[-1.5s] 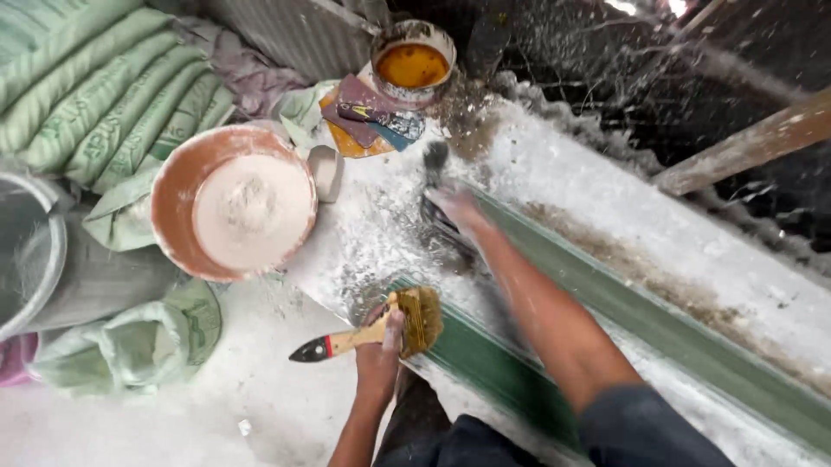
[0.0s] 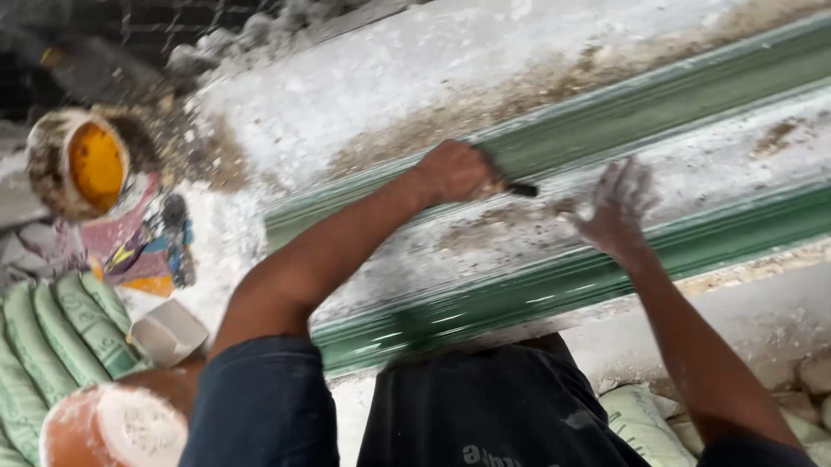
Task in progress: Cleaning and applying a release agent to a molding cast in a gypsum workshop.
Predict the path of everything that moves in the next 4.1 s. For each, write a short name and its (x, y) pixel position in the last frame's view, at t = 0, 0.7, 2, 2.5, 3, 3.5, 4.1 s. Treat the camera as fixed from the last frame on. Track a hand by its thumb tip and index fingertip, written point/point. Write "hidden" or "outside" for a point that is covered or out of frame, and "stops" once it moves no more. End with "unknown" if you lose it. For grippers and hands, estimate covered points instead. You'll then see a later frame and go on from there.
wooden paintbrush with black-tipped handle: (493, 184) (757, 74) outside outside outside outside outside
left hand: (492, 193)/(485, 186) (761, 91)/(744, 74) outside outside outside outside outside
right hand: (560, 215)/(617, 162) (704, 163)/(714, 146) outside outside outside outside outside

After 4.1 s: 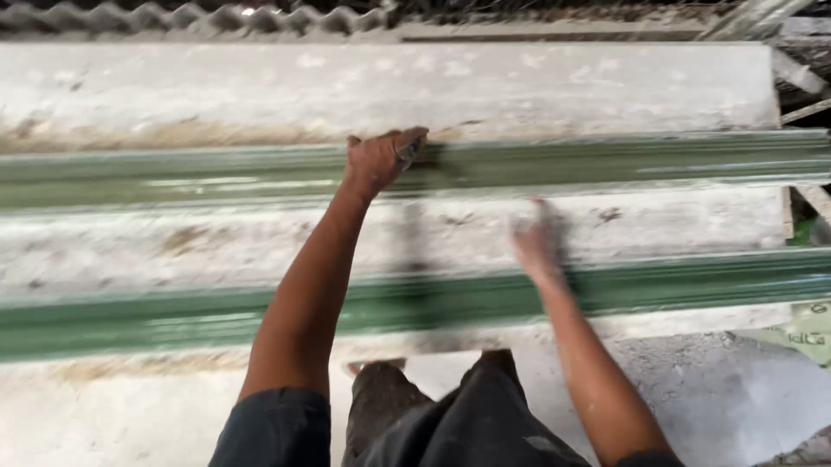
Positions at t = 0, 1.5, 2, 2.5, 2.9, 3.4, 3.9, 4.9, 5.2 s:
wooden paintbrush with black-tipped handle: (412, 149) outside outside outside (169, 114) (393, 156) (556, 147) (810, 156) (611, 137)
left hand: (417, 146)/(420, 125) outside outside outside (184, 126)/(187, 120) (403, 166)/(386, 164) (564, 164)/(549, 154) (816, 174)/(826, 138) (626, 143)/(596, 134)
right hand: (510, 219)/(533, 201) (157, 201)/(217, 188) (152, 205)/(211, 194) (128, 202)/(180, 185) (234, 258)/(249, 237) (383, 311)/(397, 295) (628, 273)/(639, 264) (682, 227)/(699, 236) (681, 218)/(696, 216)

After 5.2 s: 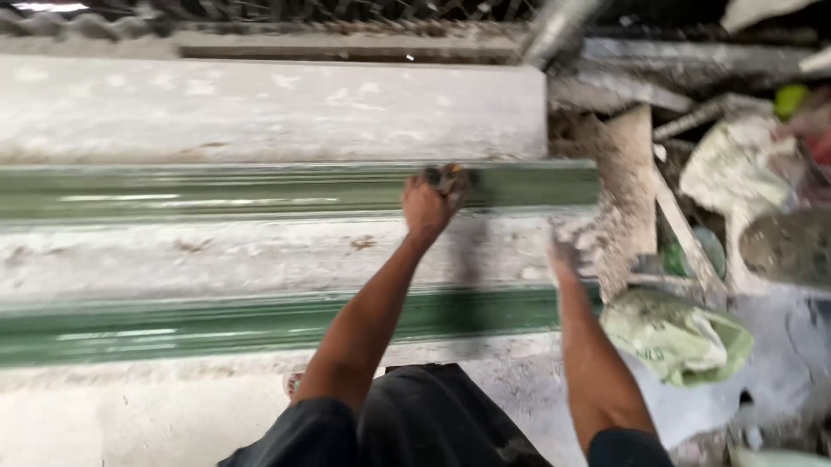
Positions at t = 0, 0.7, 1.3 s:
wooden paintbrush with black-tipped handle: (445, 180) (105, 225) outside
left hand: (457, 186)/(433, 177) (114, 229)/(109, 229) outside
right hand: (546, 239)/(560, 236) (221, 318)/(217, 294) outside

